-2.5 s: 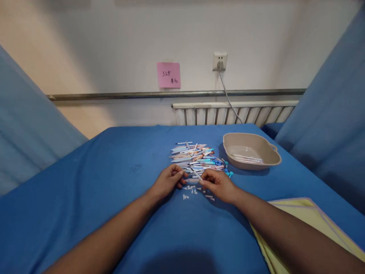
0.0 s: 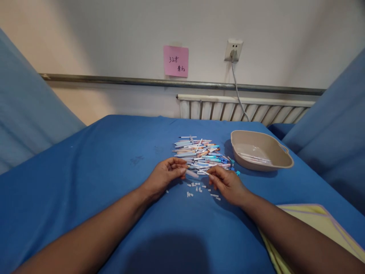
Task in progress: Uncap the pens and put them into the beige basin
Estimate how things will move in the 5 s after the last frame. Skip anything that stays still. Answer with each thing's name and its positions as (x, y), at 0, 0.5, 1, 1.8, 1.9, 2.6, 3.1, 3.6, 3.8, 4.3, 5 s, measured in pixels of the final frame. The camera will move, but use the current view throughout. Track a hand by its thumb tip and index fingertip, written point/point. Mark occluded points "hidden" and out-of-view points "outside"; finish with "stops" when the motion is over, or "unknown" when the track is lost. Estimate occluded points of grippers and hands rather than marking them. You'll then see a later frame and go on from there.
white pen refill: (205, 173) (205, 172) (205, 173) (205, 174) (204, 174) (204, 176) (210, 178) (212, 190) (211, 189) (206, 185) (201, 194)
translucent gray pen barrel: (191, 174) (186, 166) (188, 169) (186, 167) (186, 167) (189, 171) (196, 177) (200, 184) (200, 184) (197, 183) (189, 193)
left hand: (188, 171)/(185, 164) (182, 163)/(179, 158) (185, 166)/(182, 161) (183, 164)/(180, 159) (183, 164)/(179, 159) (186, 168)/(183, 162) (194, 181)/(191, 171) (199, 187)/(197, 179) (199, 187)/(197, 179) (195, 186)/(197, 182) (198, 197)/(201, 201)
right hand: (211, 178)/(207, 179) (212, 177)/(208, 177) (211, 177)/(207, 178) (210, 178)/(208, 179) (211, 178)/(208, 179) (210, 178)/(207, 180) (210, 179)/(206, 178) (210, 181)/(208, 178) (218, 191)/(218, 191) (209, 187)/(208, 185) (204, 187)/(203, 186)

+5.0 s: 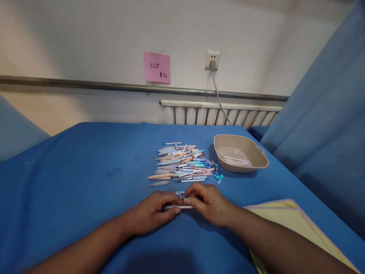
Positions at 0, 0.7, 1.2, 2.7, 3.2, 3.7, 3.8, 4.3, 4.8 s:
white pen refill: (185, 207) (174, 175) (176, 176) (180, 182) (181, 186) (182, 187) (182, 187) (183, 192) (180, 195)
translucent gray pen barrel: (172, 207) (165, 183) (168, 184) hidden hidden hidden hidden (169, 196) (169, 198)
light blue pen cap: hidden hidden (200, 180) (201, 180) (200, 182) (199, 182) (200, 183) (199, 186) (197, 190)
left hand: (182, 211)/(185, 214) (173, 181)/(171, 185) (174, 182)/(175, 185) (176, 187)/(176, 189) (178, 192)/(178, 194) (178, 193)/(179, 197) (178, 193)/(179, 197) (178, 197)/(181, 200) (179, 200)/(183, 199)
right hand: (188, 199)/(187, 198) (206, 180)/(203, 179) (206, 184)/(201, 179) (199, 178)/(200, 175) (200, 179)/(196, 173) (197, 185)/(196, 183) (197, 186)/(195, 183) (196, 190)/(194, 188) (193, 195)/(192, 193)

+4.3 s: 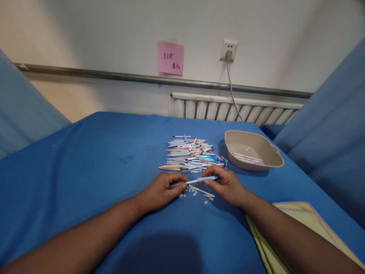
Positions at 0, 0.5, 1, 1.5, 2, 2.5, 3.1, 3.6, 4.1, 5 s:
translucent gray pen barrel: (179, 184) (179, 187) (182, 191) (181, 189) (177, 181) (178, 182) (178, 183) (178, 184) (178, 183) (182, 188)
light blue pen cap: (209, 178) (207, 181) (202, 188) (206, 185) (224, 165) (214, 176) (205, 178) (203, 182) (203, 180) (200, 188)
left hand: (188, 186)/(190, 190) (189, 189)/(192, 189) (192, 196)/(194, 190) (191, 191)/(193, 193) (188, 182)/(186, 187) (187, 183)/(187, 187) (187, 184)/(188, 188) (187, 185)/(187, 189) (186, 184)/(187, 188) (187, 191)/(188, 194)
right hand: (205, 181)/(203, 179) (202, 185)/(201, 184) (200, 192)/(196, 190) (201, 188)/(202, 188) (214, 166)/(215, 167) (204, 181)/(209, 180) (206, 184)/(204, 182) (205, 186)/(200, 182) (206, 184)/(200, 179) (203, 192)/(198, 188)

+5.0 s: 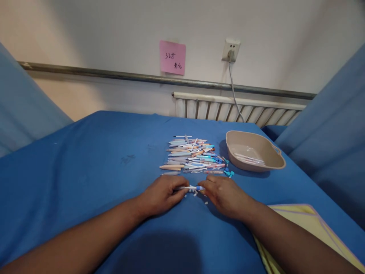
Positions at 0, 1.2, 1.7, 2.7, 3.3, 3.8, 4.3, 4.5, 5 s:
white pen refill: (192, 187) (188, 169) (184, 169) (193, 177) (194, 185) hidden hidden hidden hidden
translucent gray pen barrel: (182, 188) (178, 173) (174, 178) (181, 182) (182, 187) (184, 190) stops
light blue pen cap: (200, 188) (216, 185) (216, 185) (216, 185) hidden hidden hidden hidden hidden
translucent pink pen cap: hidden (213, 171) (210, 174) (207, 176) (204, 184) (203, 188) (205, 189) (204, 186) (202, 189)
left hand: (187, 192)/(189, 195) (184, 173)/(181, 177) (180, 169)/(187, 172) (189, 183)/(193, 182) (190, 190)/(195, 187) (193, 193)/(195, 192) (191, 195)/(198, 192) (191, 193)/(197, 192) (194, 195)/(199, 193)
right hand: (203, 192)/(198, 189) (223, 168)/(220, 169) (214, 178)/(210, 173) (210, 178)/(204, 177) (206, 186)/(199, 184) (204, 192)/(201, 192) (202, 194)/(199, 189) (203, 192)/(202, 190) (202, 194)/(202, 194)

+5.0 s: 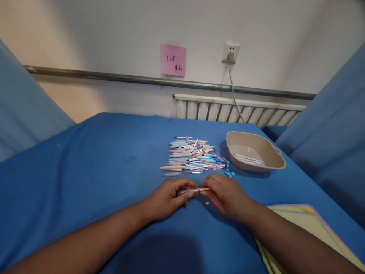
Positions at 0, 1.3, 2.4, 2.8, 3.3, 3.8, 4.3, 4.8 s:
translucent gray pen barrel: (186, 191) (191, 192) (191, 181) (192, 183) (192, 181) (190, 170) (194, 162) (189, 167)
translucent pink pen cap: (203, 190) (203, 192) (205, 185) (206, 187) (211, 186) (206, 172) (214, 165) (210, 169)
left hand: (195, 195)/(200, 193) (195, 199)/(199, 191) (188, 183)/(188, 182) (188, 183)/(188, 185) (188, 182)/(188, 180) (188, 172)/(185, 169) (198, 165)/(194, 164) (195, 168)/(191, 169)
right hand: (203, 194)/(203, 194) (202, 194)/(202, 197) (204, 186)/(206, 189) (204, 189)/(206, 194) (209, 176)/(203, 185) (211, 169)/(212, 176) (225, 155)/(212, 162) (209, 171)/(206, 163)

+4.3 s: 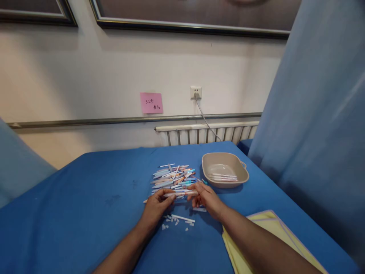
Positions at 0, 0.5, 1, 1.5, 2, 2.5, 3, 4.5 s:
translucent gray pen barrel: (173, 195) (170, 199) (208, 165) hidden hidden hidden hidden hidden
white refill with dark tip: (182, 218) (182, 218) (182, 218) (182, 218) (182, 218) (182, 218) (179, 218) (190, 197)
translucent pink pen cap: (190, 193) (189, 198) (219, 167) hidden hidden hidden hidden hidden
translucent gray pen barrel: (157, 209) (157, 209) (157, 209) (157, 209) (157, 209) (157, 209) (157, 209) (165, 203)
left hand: (177, 196)/(175, 195) (174, 200)/(173, 200) (169, 200)/(170, 194) (164, 195)/(166, 193) (166, 196)/(167, 194) (161, 193)/(162, 192) (156, 198)/(158, 199) (166, 203)/(166, 204)
right hand: (196, 184)/(189, 190) (186, 200)/(185, 193) (216, 170)/(215, 171) unknown

